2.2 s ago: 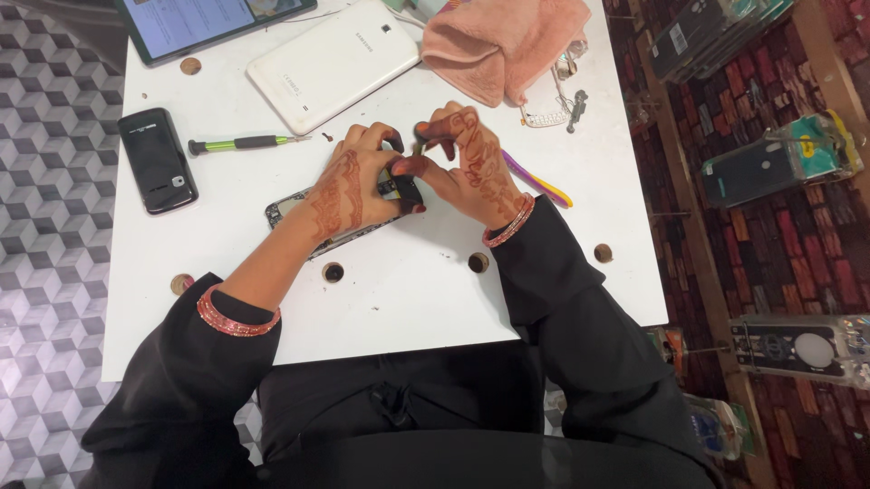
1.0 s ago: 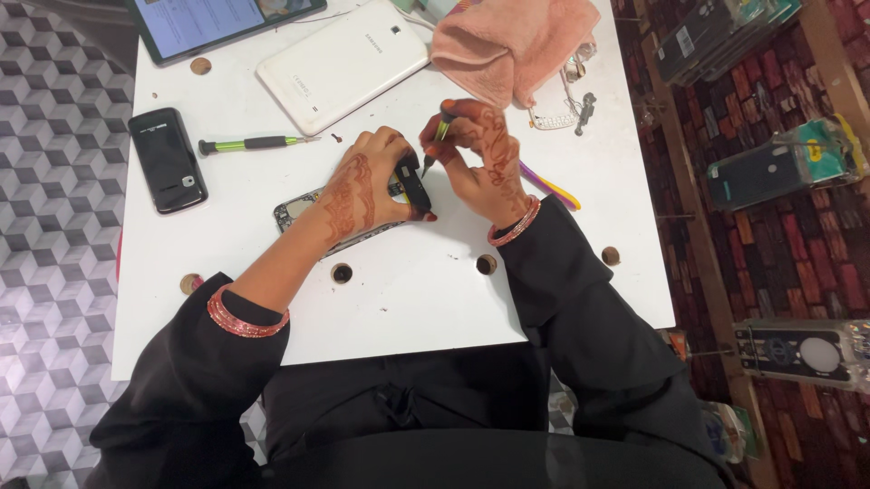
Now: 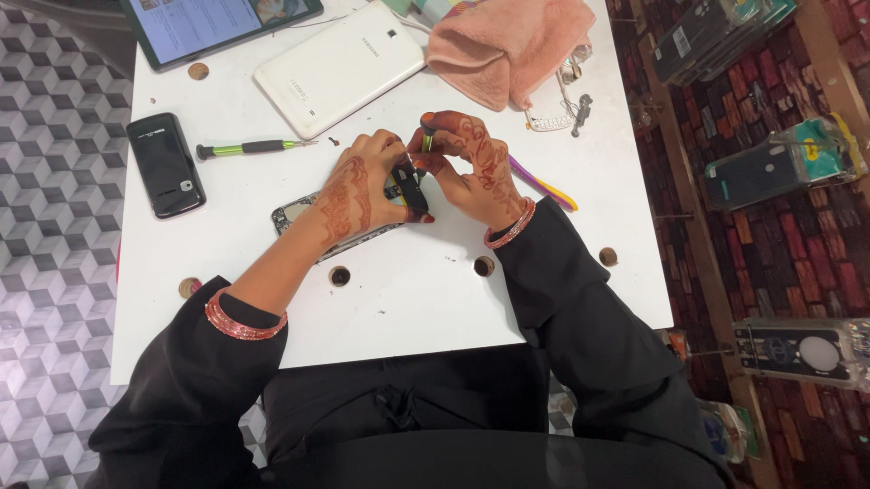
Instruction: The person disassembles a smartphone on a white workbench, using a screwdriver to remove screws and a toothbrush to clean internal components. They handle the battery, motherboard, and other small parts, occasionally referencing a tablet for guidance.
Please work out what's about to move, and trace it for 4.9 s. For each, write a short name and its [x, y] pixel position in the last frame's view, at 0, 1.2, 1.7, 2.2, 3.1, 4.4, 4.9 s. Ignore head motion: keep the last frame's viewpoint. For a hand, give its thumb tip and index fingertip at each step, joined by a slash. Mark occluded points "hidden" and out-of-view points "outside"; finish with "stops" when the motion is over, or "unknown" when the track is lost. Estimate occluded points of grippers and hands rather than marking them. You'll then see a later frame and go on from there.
left hand: [428, 225]/[410, 165] [427, 226]/[400, 177] [429, 226]/[405, 174] [418, 220]/[399, 167] [418, 217]/[403, 184] [418, 220]/[367, 164] [379, 245]/[367, 166]
right hand: [424, 157]/[430, 119] [439, 166]/[416, 126] [439, 165]/[421, 118] [425, 160]/[423, 112] [419, 166]/[427, 131] [410, 170]/[442, 128] [417, 156]/[445, 111]

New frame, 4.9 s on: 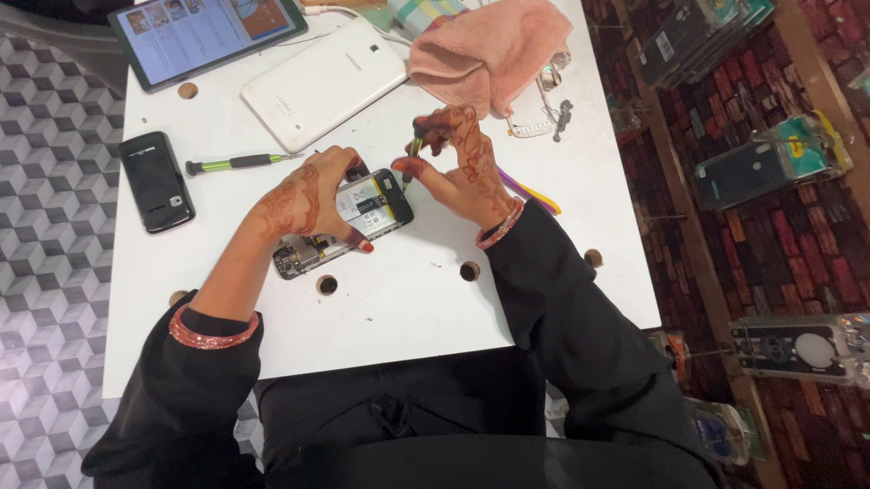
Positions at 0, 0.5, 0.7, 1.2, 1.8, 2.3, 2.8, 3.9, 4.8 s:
green and black precision screwdriver: [415, 148] [444, 116] [445, 110] [406, 130] [412, 160] [421, 141] [423, 139] [421, 158] [419, 161]
left hand: [367, 254]/[354, 177] [355, 139]/[341, 121] [354, 132]/[346, 125] [352, 140]/[343, 134] [375, 165]/[384, 154] [385, 152]/[397, 145] [257, 64]/[175, 47] [252, 62]/[180, 27] [250, 67]/[151, 35]
right hand: [400, 166]/[425, 122] [442, 101]/[448, 78] [440, 109]/[440, 87] [396, 140]/[397, 105] [403, 160]/[393, 145] [426, 136]/[406, 123] [433, 138]/[413, 125] [422, 153]/[400, 132] [406, 162]/[399, 126]

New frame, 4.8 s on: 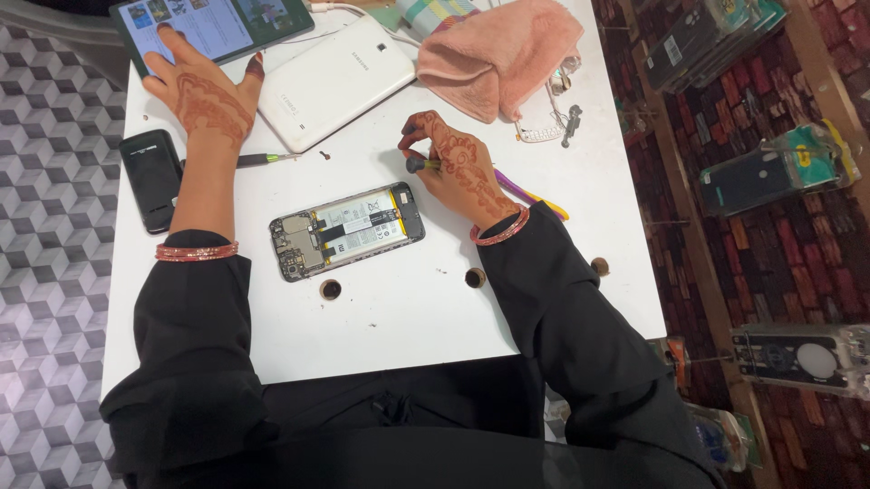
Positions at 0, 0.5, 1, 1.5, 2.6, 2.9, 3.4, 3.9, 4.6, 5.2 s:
left hand: [260, 66]/[162, 32] [253, 71]/[197, 36] [256, 66]/[135, 54] [254, 68]/[169, 49] [252, 69]/[173, 49] [247, 70]/[177, 42] [255, 64]/[151, 45] [250, 72]/[182, 39] [253, 71]/[189, 39] [235, 66]/[131, 53]
right hand: [415, 165]/[409, 129] [415, 166]/[409, 131] [420, 163]/[411, 132] [419, 162]/[408, 132] [422, 163]/[408, 132] [423, 171]/[404, 155] stops

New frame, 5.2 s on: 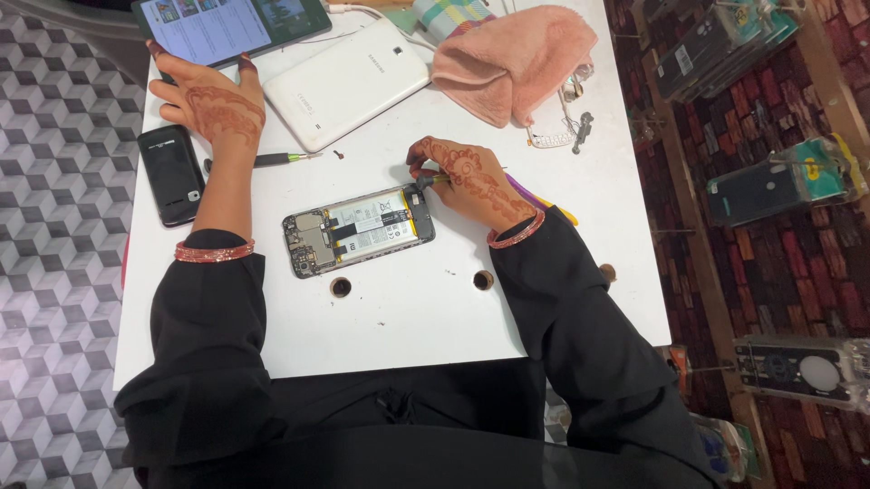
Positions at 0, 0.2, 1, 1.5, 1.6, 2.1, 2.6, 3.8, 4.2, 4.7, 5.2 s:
left hand: [248, 64]/[147, 49] [246, 64]/[151, 47] [254, 61]/[173, 47] [237, 70]/[146, 54] [235, 71]/[146, 53] [231, 78]/[171, 51] [242, 65]/[167, 52] [283, 62]/[209, 48] [286, 64]/[212, 46] [296, 67]/[229, 44] [303, 68]/[237, 43]

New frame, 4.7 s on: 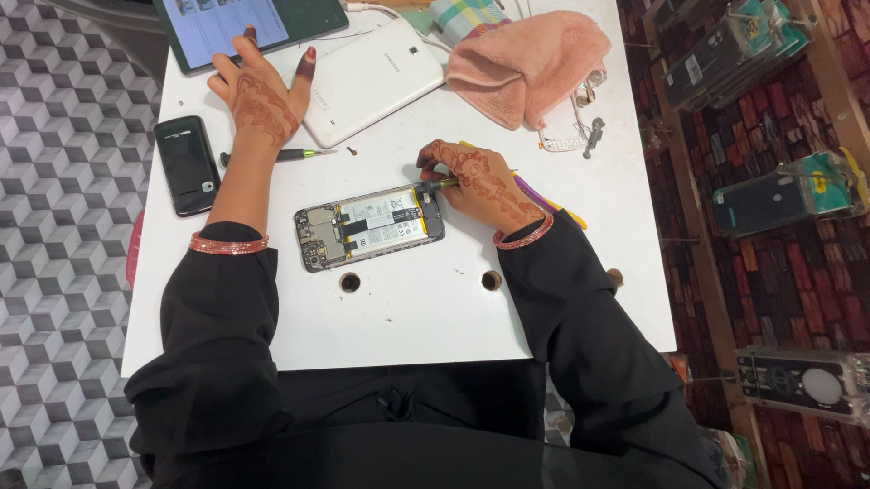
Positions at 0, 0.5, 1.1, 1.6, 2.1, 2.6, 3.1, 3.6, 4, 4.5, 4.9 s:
left hand: [314, 61]/[248, 37] [321, 62]/[256, 35] [324, 64]/[260, 35] [305, 54]/[244, 32] [291, 50]/[227, 37] [273, 47]/[198, 37] [282, 53]/[218, 41] [281, 46]/[216, 34] [282, 49]/[218, 34] [285, 50]/[239, 31] [278, 51]/[216, 39]

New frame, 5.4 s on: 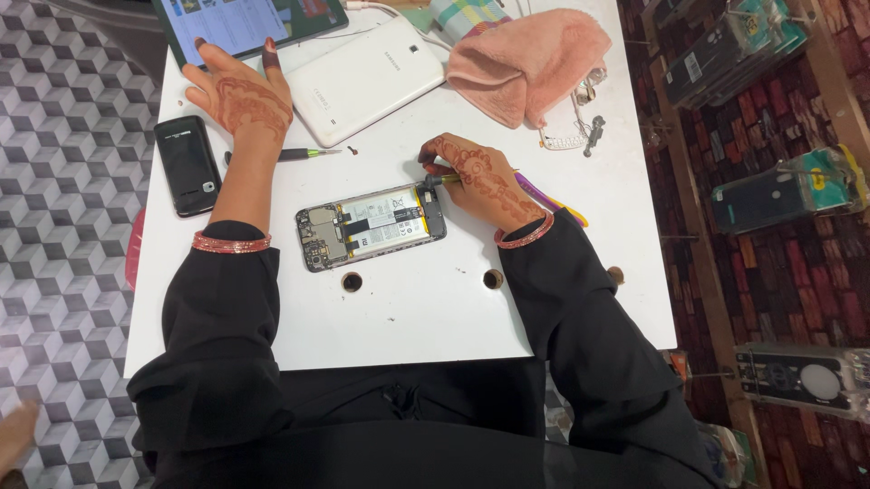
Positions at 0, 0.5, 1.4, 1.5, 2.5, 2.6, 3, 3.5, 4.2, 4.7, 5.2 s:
opened smartphone with exposed battery: [371, 227] [371, 227] [371, 227] [371, 227] [380, 196] [380, 189] [378, 183] [378, 184] [380, 181] [389, 207] [388, 209]
green and black precision screwdriver: [447, 179] [447, 179] [445, 179] [445, 179] [490, 147] [489, 150] [485, 153] [488, 154] [484, 158] [480, 163] [478, 166]
left hand: [272, 50]/[206, 48] [275, 48]/[209, 26] [267, 40]/[202, 33] [266, 40]/[203, 33] [422, 222]/[424, 153] [422, 215]/[425, 152] [423, 212]/[423, 151] [424, 216]/[425, 154] [434, 212]/[415, 139] [442, 241]/[427, 167] [441, 242]/[427, 168]
right hand: [449, 176]/[424, 156] [446, 176]/[423, 157] [442, 178]/[421, 159] [443, 178]/[421, 160] [492, 150]/[474, 132] [491, 154]/[470, 140] [476, 157]/[468, 141] [474, 157]/[465, 143] [473, 160]/[461, 142] [473, 167]/[452, 151] [470, 171]/[450, 155]

